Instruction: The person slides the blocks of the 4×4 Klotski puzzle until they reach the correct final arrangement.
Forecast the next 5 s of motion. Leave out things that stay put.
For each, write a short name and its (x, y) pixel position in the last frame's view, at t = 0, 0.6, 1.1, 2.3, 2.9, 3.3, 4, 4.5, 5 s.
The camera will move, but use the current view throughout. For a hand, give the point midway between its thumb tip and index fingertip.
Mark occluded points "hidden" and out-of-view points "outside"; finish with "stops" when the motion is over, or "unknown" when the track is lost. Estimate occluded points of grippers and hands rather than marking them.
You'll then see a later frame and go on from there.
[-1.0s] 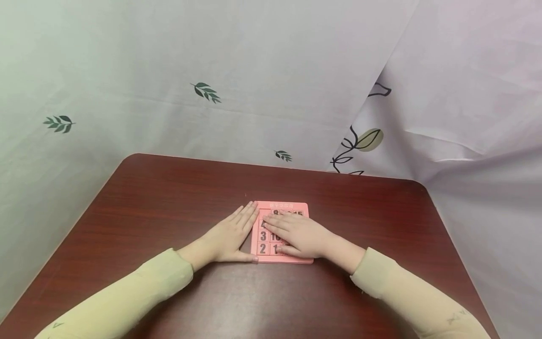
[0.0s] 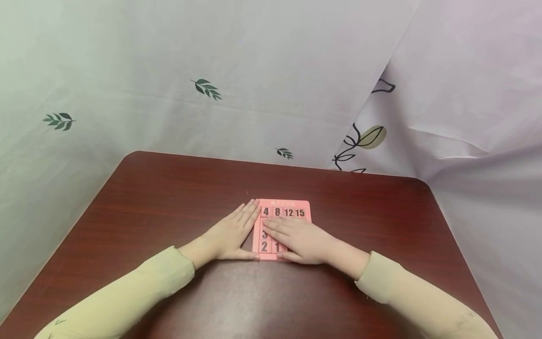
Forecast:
pink number 3 tile: (265, 234) (265, 223) stops
pink number 1 tile: (277, 248) (277, 248) (277, 248) (277, 247) (274, 246) (264, 247) stops
pink number 5 tile: (290, 248) (290, 248) (290, 248) (290, 248) (290, 248) (290, 248) (290, 248) (279, 247) (277, 247)
right hand: (266, 244) (265, 239) (266, 250) (276, 261) (274, 263) (268, 261) (298, 263) (284, 263) (291, 261)

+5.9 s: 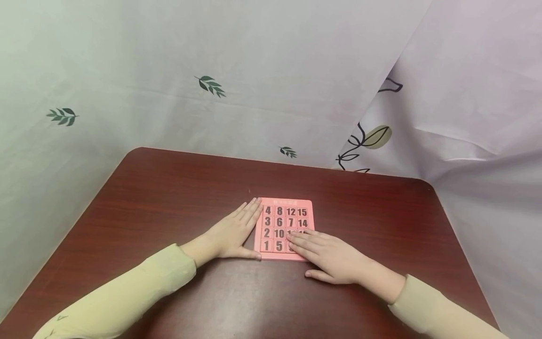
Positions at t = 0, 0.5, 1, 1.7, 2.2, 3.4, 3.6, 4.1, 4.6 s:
pink number 13 tile: (303, 234) (303, 238) (304, 248) stops
pink number 14 tile: (302, 223) (302, 223) (302, 223) (304, 232) (303, 235) (303, 235) (303, 235) (303, 235) hidden
right hand: (294, 262) (305, 254) (308, 262) (304, 247) (303, 233) (288, 226) (294, 227) (292, 225) (279, 224)

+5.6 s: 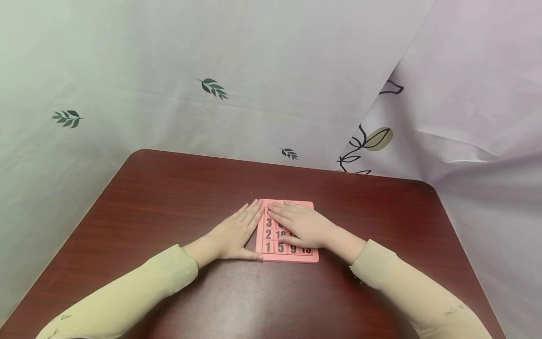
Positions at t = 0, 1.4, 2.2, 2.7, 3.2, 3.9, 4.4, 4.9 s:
pink number 3 tile: (268, 223) (269, 213) stops
pink number 2 tile: (268, 234) (268, 234) (269, 224) stops
pink number 1 tile: (268, 248) (268, 248) (268, 248) (268, 245) (269, 233) stops
pink number 5 tile: (280, 248) (280, 248) (280, 248) (280, 248) (280, 248) (281, 247) (269, 246) (268, 246)
right hand: (270, 227) (272, 230) (272, 240) (271, 262) (271, 250) (286, 262) (271, 263) (291, 264)

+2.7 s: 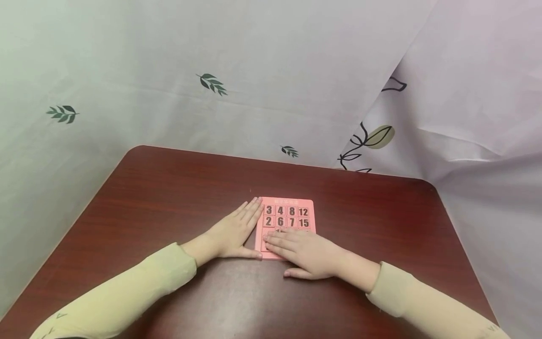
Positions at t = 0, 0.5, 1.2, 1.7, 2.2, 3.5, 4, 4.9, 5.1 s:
pink number 1 tile: (268, 244) (268, 232) stops
pink number 5 tile: (280, 247) (280, 247) (280, 246) (268, 245) stops
pink number 9 tile: hidden hidden hidden hidden (292, 246) (280, 246) stops
pink number 13 tile: hidden hidden hidden hidden hidden (305, 246) (293, 245) stops
pink number 14 tile: hidden hidden hidden hidden hidden (305, 234) (305, 239) (306, 247) (305, 248)
right hand: (271, 261) (270, 249) (285, 261) (270, 262) (290, 263) (309, 264) (296, 260) (307, 260) (306, 247)

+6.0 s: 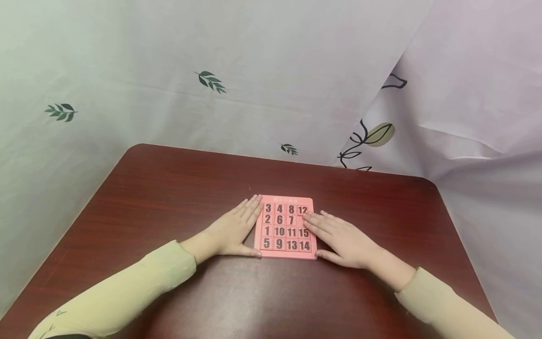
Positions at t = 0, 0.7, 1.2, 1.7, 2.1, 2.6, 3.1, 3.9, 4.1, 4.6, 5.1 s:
pink number 4 tile: (279, 209) (279, 209) (279, 209) (279, 209) (279, 209) (290, 209) hidden hidden hidden hidden (291, 209)
pink number 3 tile: (268, 208) (268, 208) (268, 208) (268, 208) (268, 208) (268, 208) (268, 208) (280, 209) stops
pink number 2 tile: (268, 219) (268, 219) (268, 219) (268, 219) (268, 219) (268, 219) (268, 219) (268, 219) (268, 219) (268, 209) (268, 208)
pink number 12 tile: (302, 210) (303, 222) stops
pink number 8 tile: (291, 209) (291, 209) (293, 210) (303, 209) hidden hidden hidden hidden hidden hidden (302, 210)
right hand: (305, 241) (304, 238) (293, 227) (301, 226) (286, 223) (286, 223) (275, 222) (277, 224) (272, 231) (269, 224) (270, 241)

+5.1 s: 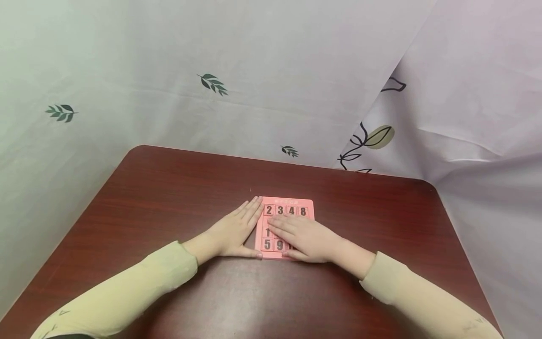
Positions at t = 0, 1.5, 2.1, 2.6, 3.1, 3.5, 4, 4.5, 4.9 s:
pink number 5 tile: (267, 245) (268, 237) (268, 232) stops
pink number 9 tile: (279, 245) hidden (280, 245) (273, 245) (268, 244) stops
pink number 13 tile: hidden hidden hidden hidden hidden (293, 246) (281, 245) stops
pink number 14 tile: hidden hidden hidden hidden hidden hidden hidden (306, 247) (293, 246)
right hand: (271, 242) (270, 256) (282, 264) (275, 265) (283, 267) (296, 268) (284, 268) (309, 269) (296, 268)

